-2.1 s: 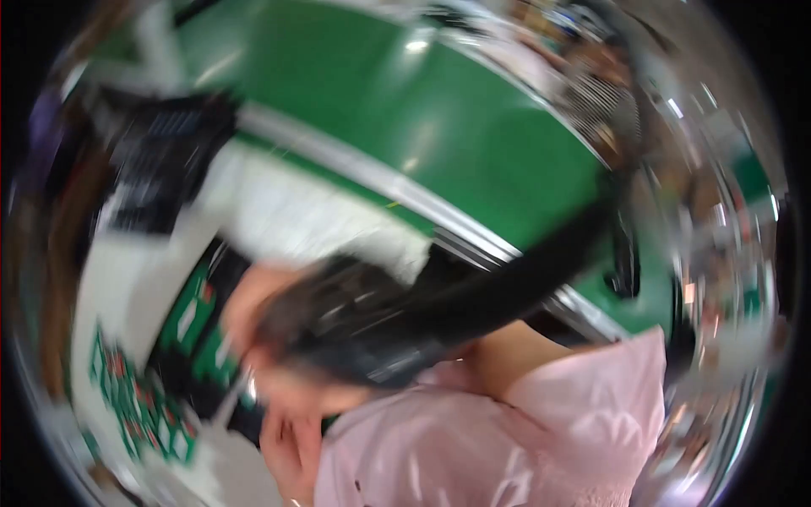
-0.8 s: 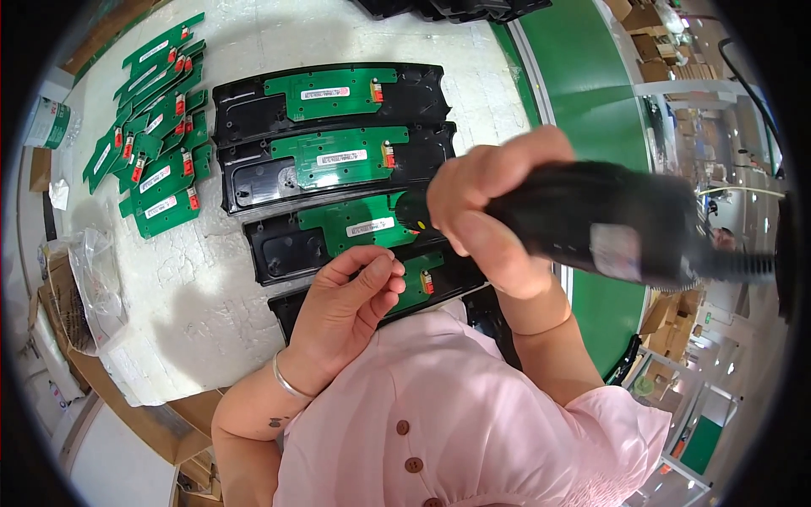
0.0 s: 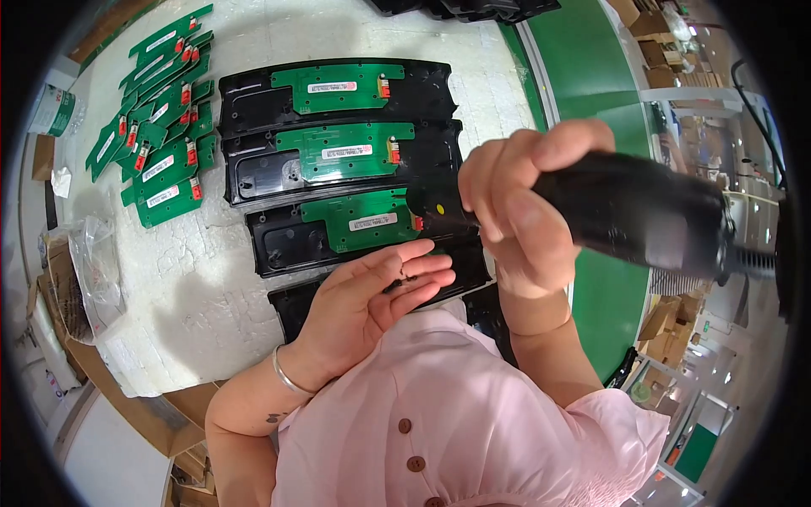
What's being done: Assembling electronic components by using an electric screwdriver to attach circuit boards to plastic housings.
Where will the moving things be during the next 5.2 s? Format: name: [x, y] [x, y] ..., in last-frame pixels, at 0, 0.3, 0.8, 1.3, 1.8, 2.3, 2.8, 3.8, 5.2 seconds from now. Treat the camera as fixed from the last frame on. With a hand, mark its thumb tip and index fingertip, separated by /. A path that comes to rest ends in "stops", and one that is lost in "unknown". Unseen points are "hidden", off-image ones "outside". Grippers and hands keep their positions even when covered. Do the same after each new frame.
black electric screwdriver: [577, 207] [562, 177] [590, 227] [571, 341] [497, 204] [523, 251] [557, 334] [494, 161] [557, 310]
handful of small black screws: [404, 279] hidden hidden hidden [379, 308] hidden hidden hidden hidden
left hand: [387, 244]/[426, 243] [400, 269]/[420, 265] [381, 251]/[400, 244] [368, 244]/[402, 248] [365, 275]/[398, 272] [361, 268]/[381, 258] [353, 252]/[384, 255] [354, 271]/[387, 280] [398, 289]/[422, 284]
right hand: [515, 199]/[553, 140] [480, 167]/[510, 116] [545, 244]/[606, 171] [573, 436]/[663, 374] [406, 207]/[434, 149] [506, 293]/[571, 198] [577, 448]/[669, 371] [388, 168]/[406, 108] [553, 358]/[641, 292]

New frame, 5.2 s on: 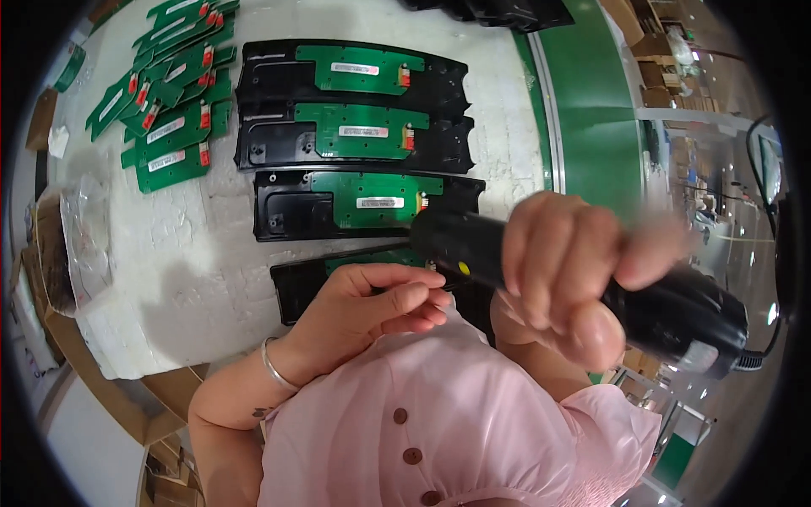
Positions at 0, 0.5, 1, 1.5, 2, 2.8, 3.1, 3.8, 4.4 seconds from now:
black electric screwdriver: [577, 281] [530, 265] [552, 269] [576, 344] [564, 255] [591, 323] [591, 291] [583, 198] [562, 220]
left hand: [406, 276]/[427, 273] [387, 287]/[398, 283] [381, 264]/[390, 256] [389, 260]/[410, 265] [397, 272]/[417, 266] [403, 251]/[420, 252] [420, 254]/[447, 253] [407, 261]/[420, 263] [412, 283]/[426, 275]
right hand: [574, 323]/[643, 266] [465, 272]/[511, 221] [493, 309]/[548, 254] [595, 420]/[643, 374] [522, 249]/[553, 207] [614, 397]/[661, 353] [596, 341]/[648, 291] [549, 183]/[568, 151] [542, 213]/[572, 146]

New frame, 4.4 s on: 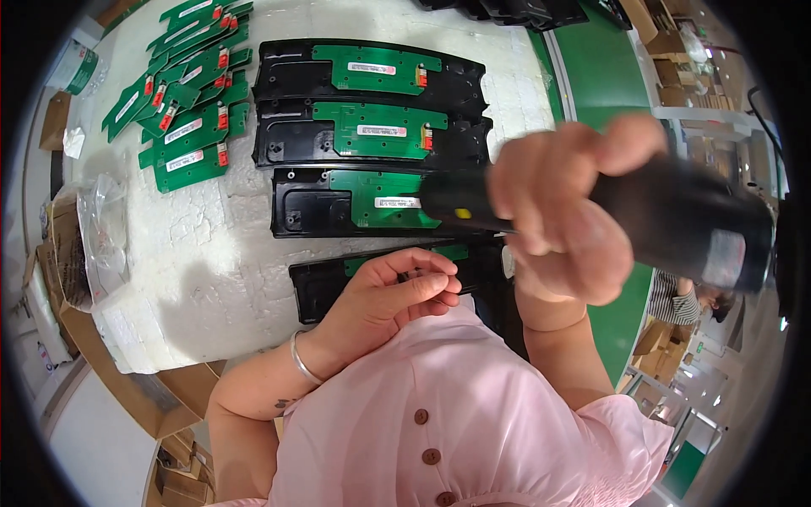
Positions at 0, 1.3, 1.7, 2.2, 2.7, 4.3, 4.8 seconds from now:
black electric screwdriver: [596, 213] [475, 51] [604, 224] [665, 315] [615, 163] [548, 276] [582, 353]
handful of small black screws: [405, 276] [382, 291] hidden hidden hidden hidden hidden
left hand: [436, 278]/[451, 271] [379, 251]/[421, 256] [350, 233]/[377, 223] [403, 222]/[407, 216] [395, 242]/[424, 227] [329, 230]/[348, 220] [377, 259]/[406, 256]
right hand: [575, 206]/[605, 137] [380, 81]/[377, 29] [639, 233]/[688, 129] [575, 334]/[649, 279] [500, 135]/[531, 86] [505, 333]/[613, 250] [591, 455]/[669, 402]

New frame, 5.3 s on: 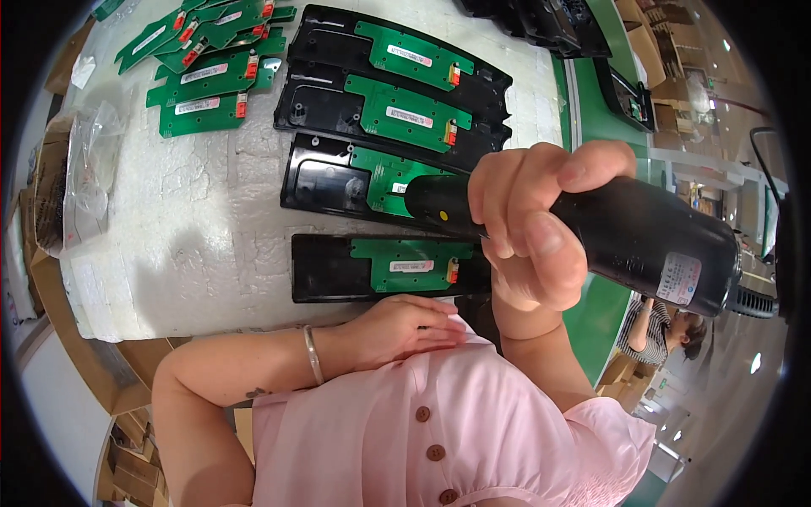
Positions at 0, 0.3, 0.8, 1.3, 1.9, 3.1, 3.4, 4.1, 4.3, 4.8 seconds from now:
black electric screwdriver: [577, 228] [590, 181] [574, 196] [643, 263] [633, 272] [637, 327] [618, 331] [603, 274] [603, 265] [631, 330]
handful of small black screws: hidden [436, 301] [411, 281] [385, 249] [426, 286] hidden hidden [429, 293] [424, 286] [408, 266]
left hand: [451, 313]/[462, 316] [455, 280]/[471, 282] [454, 285]/[465, 288] [426, 238]/[440, 231] [439, 250]/[462, 258] [444, 250]/[457, 256] [440, 252]/[455, 264] [437, 270]/[458, 275] [435, 274]/[458, 282] [442, 263]/[451, 258]
right hand: [534, 219]/[577, 157] [534, 179]/[589, 117] [481, 190]/[535, 147] [684, 308]/[722, 260] [621, 296]/[661, 248] [659, 389]/[693, 354] [626, 394]/[669, 359] [543, 275]/[594, 241] [540, 264]/[587, 229] [657, 408]/[698, 365]

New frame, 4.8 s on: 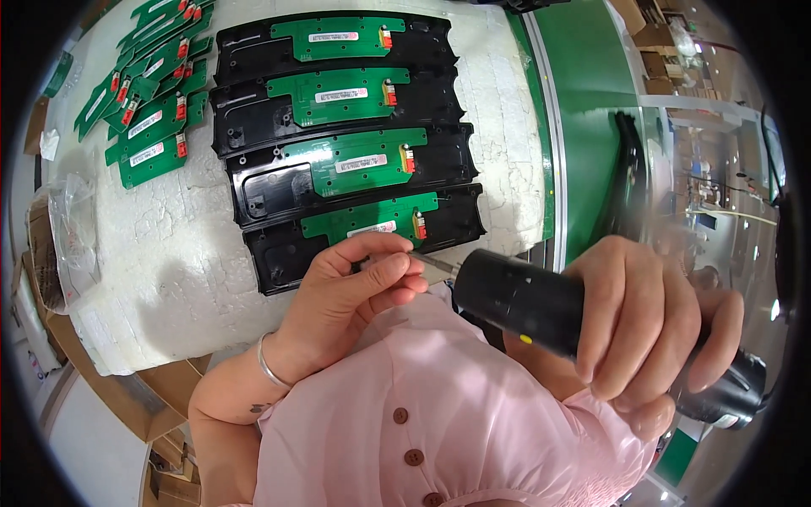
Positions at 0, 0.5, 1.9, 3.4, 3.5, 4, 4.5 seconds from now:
black electric screwdriver: [602, 327] [601, 326] [591, 209] [602, 329] [600, 332] [575, 279] [564, 290]
handful of small black screws: [360, 265] [368, 259] [381, 259] [383, 269] [382, 270] [372, 280] [363, 289]
left hand: [393, 257]/[406, 249] [393, 247]/[409, 243] [414, 256]/[423, 251] [409, 262]/[426, 255] [411, 267]/[428, 263] [403, 284]/[423, 285] [397, 277]/[408, 275]
right hand: [632, 429]/[692, 373] [630, 417]/[683, 364] [548, 201]/[577, 168] [635, 397]/[678, 360] [632, 401]/[676, 360] [527, 287]/[578, 246] [494, 299]/[548, 259]

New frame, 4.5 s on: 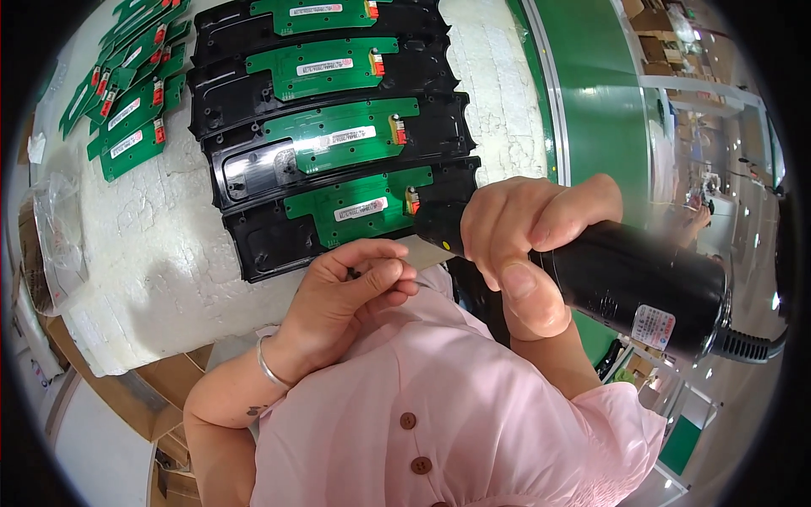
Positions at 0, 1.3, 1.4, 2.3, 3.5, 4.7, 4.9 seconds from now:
black electric screwdriver: [580, 266] [542, 290] [540, 296] [542, 370] [505, 358] [469, 257] [472, 255]
handful of small black screws: [354, 273] [349, 288] [344, 285] hidden [315, 286] [323, 288] hidden
left hand: [390, 259]/[402, 256] [376, 279]/[402, 267] [375, 281]/[398, 270] [351, 268]/[373, 269] [336, 273]/[353, 265] [352, 277]/[370, 267] [348, 268]/[366, 258]
right hand: [498, 278]/[561, 229] [483, 309]/[546, 249] [468, 308]/[537, 250] [549, 469]/[622, 423] [502, 476]/[601, 406] [360, 260]/[440, 181] [402, 304]/[470, 207]

